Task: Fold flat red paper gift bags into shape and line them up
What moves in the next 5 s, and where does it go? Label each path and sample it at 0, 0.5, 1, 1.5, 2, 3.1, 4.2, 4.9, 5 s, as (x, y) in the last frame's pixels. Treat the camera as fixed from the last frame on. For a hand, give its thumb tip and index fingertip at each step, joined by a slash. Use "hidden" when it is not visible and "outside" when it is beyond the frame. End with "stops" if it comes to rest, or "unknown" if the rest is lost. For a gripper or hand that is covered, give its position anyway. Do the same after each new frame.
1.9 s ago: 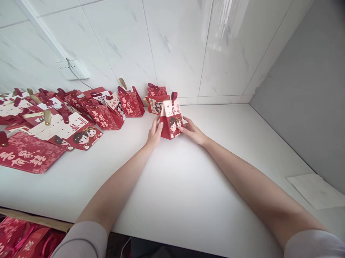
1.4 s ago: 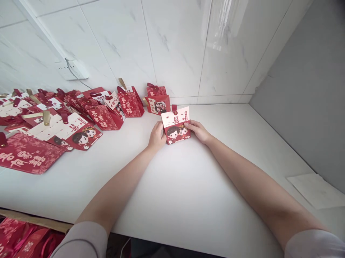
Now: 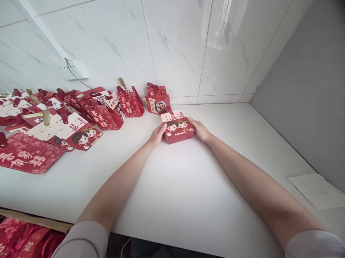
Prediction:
red and cream cartoon gift bag with red handle: (177, 127) (178, 123) (178, 123) (177, 125) (179, 125) (170, 124) (176, 123) (172, 120) (172, 120)
left hand: (166, 123)/(172, 123) (166, 134)/(168, 127) (167, 135)/(170, 127) (163, 123)/(170, 121) (163, 123)/(170, 121) unknown
right hand: (187, 117)/(183, 126) (189, 127)/(184, 124) (193, 126)/(187, 125) (192, 123)/(188, 123) (189, 121)/(187, 118) (176, 133)/(173, 124) (184, 126)/(180, 123) (183, 124)/(187, 111) (184, 122)/(185, 115)

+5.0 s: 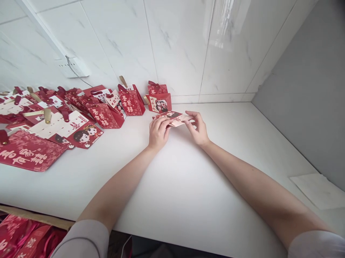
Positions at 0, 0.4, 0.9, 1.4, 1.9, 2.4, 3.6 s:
red and cream cartoon gift bag with red handle: (174, 118) (172, 119) (175, 122) (172, 121) (171, 120) (171, 123) (172, 131)
left hand: (170, 127)/(173, 121) (170, 126)/(172, 122) (163, 123)/(165, 120) (174, 129)/(163, 119) (172, 128)/(163, 118) (169, 124)/(163, 119) (162, 121)/(167, 125)
right hand: (186, 121)/(186, 114) (186, 120)/(185, 119) (187, 116)/(183, 118) (188, 119)/(180, 119) (188, 120)/(180, 117) (185, 122)/(180, 119) (175, 125)/(190, 128)

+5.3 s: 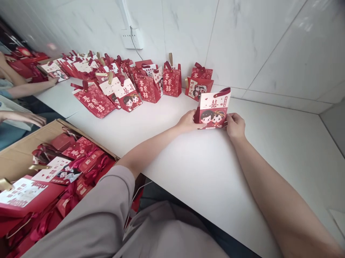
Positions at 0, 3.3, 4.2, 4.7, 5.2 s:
red bride-and-groom gift bag with gold handle: (198, 89) (198, 89) (196, 88) (190, 94) (205, 114)
right hand: (226, 115)/(224, 118) (214, 119)/(212, 122) (196, 97)/(211, 90) (192, 102)/(199, 99) (208, 128)/(207, 119)

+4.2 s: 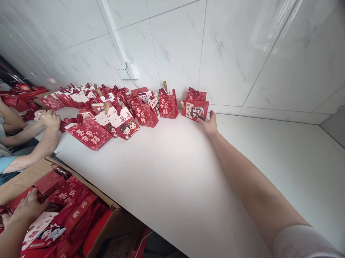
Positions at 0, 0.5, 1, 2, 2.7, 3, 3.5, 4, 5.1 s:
red bride-and-groom gift bag with gold handle: (196, 110) (191, 118) (217, 147) (228, 146) (220, 140) (217, 138) (222, 136) (244, 136) (237, 136)
right hand: (197, 119)/(210, 110) (194, 124)/(201, 120) (221, 159)/(216, 145) (232, 151)/(245, 132) (238, 152)/(237, 150) (228, 156)/(231, 164) (233, 146)/(226, 152) (238, 144)/(231, 146) (231, 151)/(226, 154)

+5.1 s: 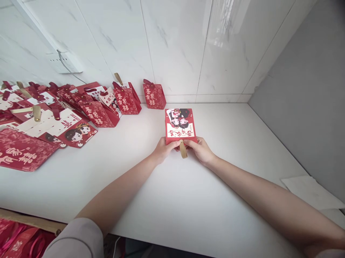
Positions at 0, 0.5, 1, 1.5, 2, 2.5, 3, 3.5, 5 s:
left hand: (181, 141)/(182, 143) (174, 135)/(177, 134) (169, 133)/(159, 115) (163, 127)/(166, 129) (161, 126)/(169, 129) (162, 126)/(169, 130) (172, 132)/(172, 123) (163, 130)/(176, 131) (168, 128)/(173, 126)
right hand: (183, 140)/(181, 144) (186, 138)/(184, 140) (190, 138)/(184, 137) (197, 127)/(192, 128) (184, 137)/(183, 129) (183, 138)/(183, 132) (191, 130)/(191, 122) (181, 141)/(180, 131) (186, 142)/(182, 129)

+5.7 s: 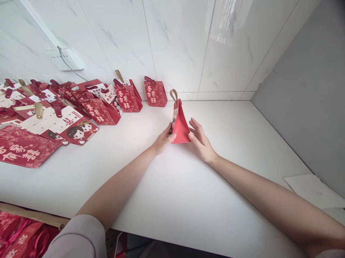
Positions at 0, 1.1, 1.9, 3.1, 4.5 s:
left hand: (177, 133)/(178, 121) (176, 133)/(181, 121) (163, 127)/(169, 117) (167, 127)/(170, 118) (178, 139)/(182, 122)

